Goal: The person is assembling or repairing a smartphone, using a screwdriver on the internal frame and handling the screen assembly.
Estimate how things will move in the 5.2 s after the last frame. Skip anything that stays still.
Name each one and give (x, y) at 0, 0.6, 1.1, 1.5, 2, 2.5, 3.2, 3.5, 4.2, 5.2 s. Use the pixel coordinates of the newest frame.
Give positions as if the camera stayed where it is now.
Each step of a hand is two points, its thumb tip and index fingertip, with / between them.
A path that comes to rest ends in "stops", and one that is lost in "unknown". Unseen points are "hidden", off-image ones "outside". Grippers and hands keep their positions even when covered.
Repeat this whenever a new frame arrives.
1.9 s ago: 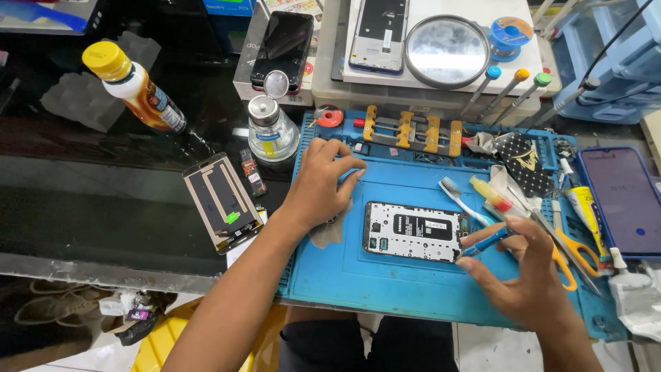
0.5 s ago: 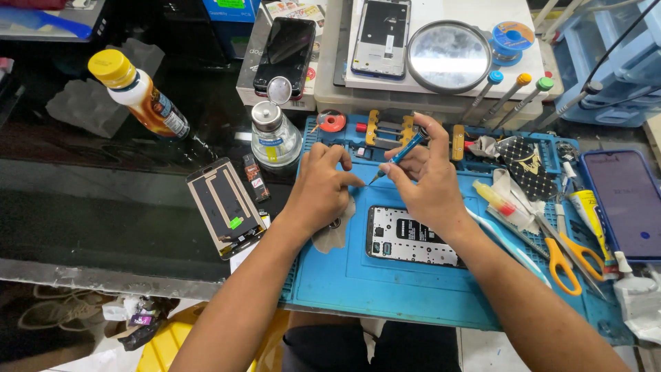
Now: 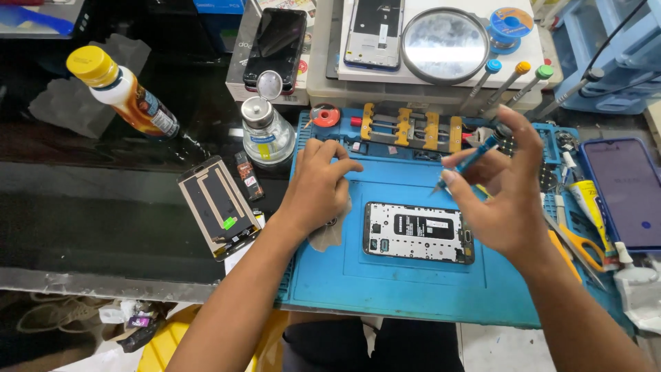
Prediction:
blue precision screwdriver: (467, 162) (511, 242) (496, 247) (496, 239) (464, 222) (454, 232) (467, 235) (457, 242) (448, 250) (393, 150)
left hand: (337, 176)/(359, 170) (338, 173)/(360, 170) (370, 196)/(378, 186) (378, 236)/(384, 208) (378, 234)/(383, 206) (378, 234)/(383, 206) (377, 234)/(382, 207) (377, 235)/(382, 206) (376, 235)/(381, 206) (338, 150)/(347, 143)
right hand: (448, 178)/(491, 119) (483, 254)/(540, 221) (481, 269)/(516, 235) (473, 258)/(519, 222) (445, 244)/(479, 203) (442, 253)/(466, 217) (446, 254)/(482, 218) (432, 263)/(470, 228) (430, 270)/(460, 243) (379, 162)/(412, 107)

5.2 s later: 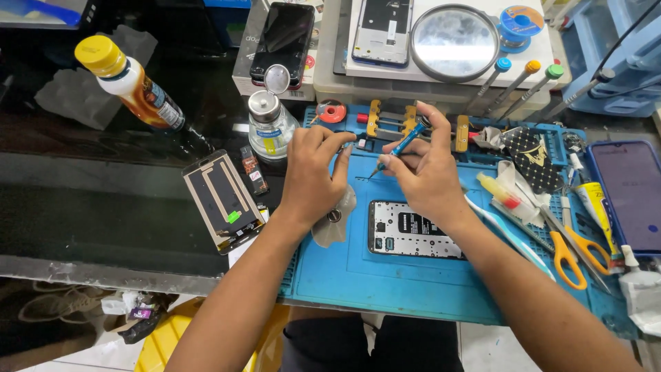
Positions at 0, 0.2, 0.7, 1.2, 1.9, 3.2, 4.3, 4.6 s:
blue precision screwdriver: (400, 148) (401, 148) (539, 196) (535, 195) (509, 189) stops
left hand: (345, 146)/(354, 139) (345, 146)/(353, 140) (377, 178)/(374, 167) (376, 177)/(374, 167) (376, 177)/(374, 167) (372, 172)/(372, 164) stops
right hand: (386, 159)/(421, 105) (385, 160)/(421, 105) (522, 201)/(585, 166) (512, 199)/(573, 168) (489, 196)/(536, 160) (491, 193)/(539, 159) (489, 195)/(537, 160) (487, 196)/(534, 162)

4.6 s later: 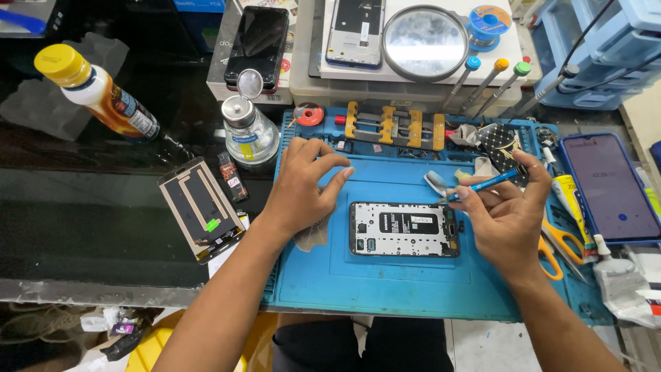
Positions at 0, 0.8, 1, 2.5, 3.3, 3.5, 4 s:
blue precision screwdriver: (482, 185) (465, 182) (462, 180) (451, 182) (449, 184) stops
left hand: (349, 172)/(348, 166) (350, 175)/(348, 167) (350, 175)/(348, 167) (364, 268)/(374, 205) (364, 268)/(368, 209) (364, 267)/(368, 209) (371, 215)/(368, 179)
right hand: (463, 193)/(505, 158) (439, 198)/(474, 159) (444, 196)/(465, 157) (431, 204)/(451, 162) stops

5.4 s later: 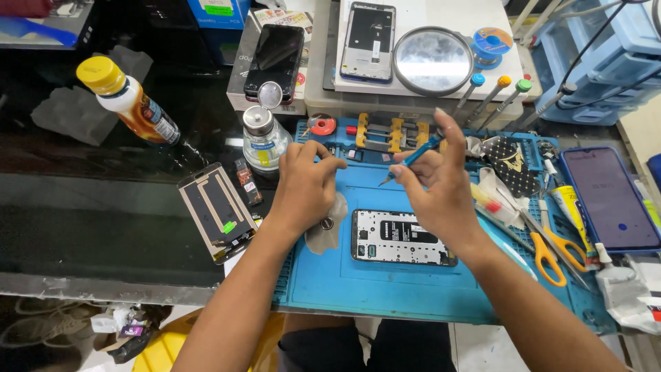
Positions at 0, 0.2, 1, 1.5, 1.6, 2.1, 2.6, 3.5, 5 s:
blue precision screwdriver: (413, 157) (389, 158) (398, 158) (400, 161) (401, 161) (399, 160) (398, 162) (404, 161) (483, 194)
left hand: (329, 169)/(343, 169) (325, 170)/(343, 171) (355, 199)/(357, 181) (360, 193)/(358, 187) (362, 191)/(358, 187) (362, 189)/(359, 189) (363, 192)/(358, 191) (369, 197)/(364, 186) (368, 188)/(362, 184)
right hand: (396, 170)/(438, 113) (375, 170)/(407, 121) (382, 168)/(421, 119) (385, 169)/(427, 120) (385, 169)/(428, 120) (383, 170)/(424, 121) (381, 173)/(422, 122) (385, 173)/(428, 123) (455, 211)/(504, 175)

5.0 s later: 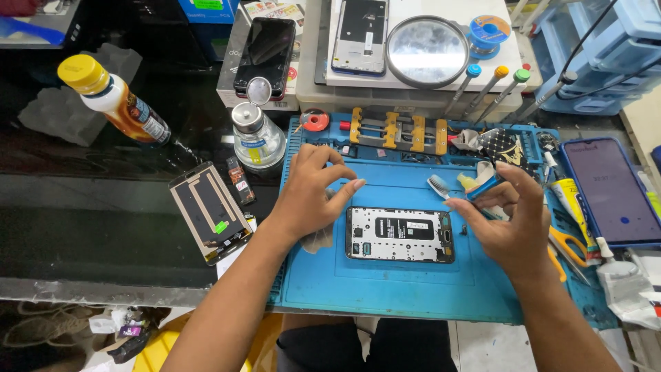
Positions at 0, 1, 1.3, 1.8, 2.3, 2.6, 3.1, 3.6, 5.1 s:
left hand: (361, 185)/(355, 181) (361, 185)/(354, 181) (360, 186)/(355, 181) (360, 186)/(355, 181) (359, 183)/(354, 178) (357, 180)/(352, 177) (355, 179)/(350, 176) (363, 198)/(357, 183) (359, 228)/(361, 183)
right hand: (452, 207)/(501, 170) (455, 206)/(499, 166) (461, 206)/(492, 164) (461, 206)/(494, 169) (458, 204)/(493, 167) (465, 206)/(491, 166) (457, 213)/(485, 169) (460, 211)/(488, 163) (460, 209)/(489, 163)

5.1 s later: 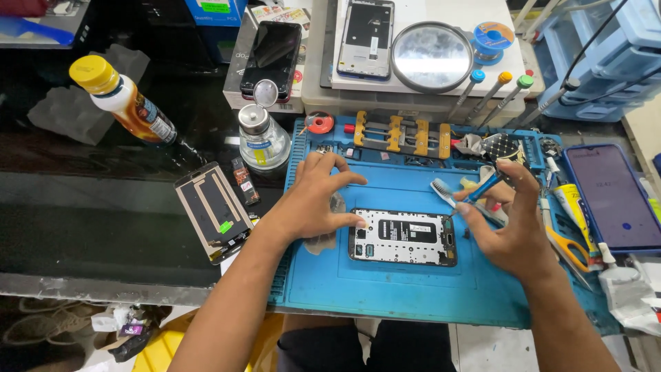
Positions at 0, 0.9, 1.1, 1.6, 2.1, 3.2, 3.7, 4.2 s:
blue precision screwdriver: (480, 190) (501, 186) (499, 186) (475, 181) (418, 158) (508, 205) (510, 238) (509, 236)
left hand: (363, 229)/(365, 185) (346, 189)/(344, 185) (337, 181)/(340, 185) (372, 191)/(376, 192) (356, 166)/(362, 169) (355, 170)/(357, 166) stops
right hand: (464, 212)/(493, 166) (474, 198)/(527, 161) (473, 198)/(524, 161) (452, 198)/(501, 148) (402, 173)/(443, 116) (484, 205)/(526, 165) (491, 233)/(536, 202) (488, 234)/(532, 201)

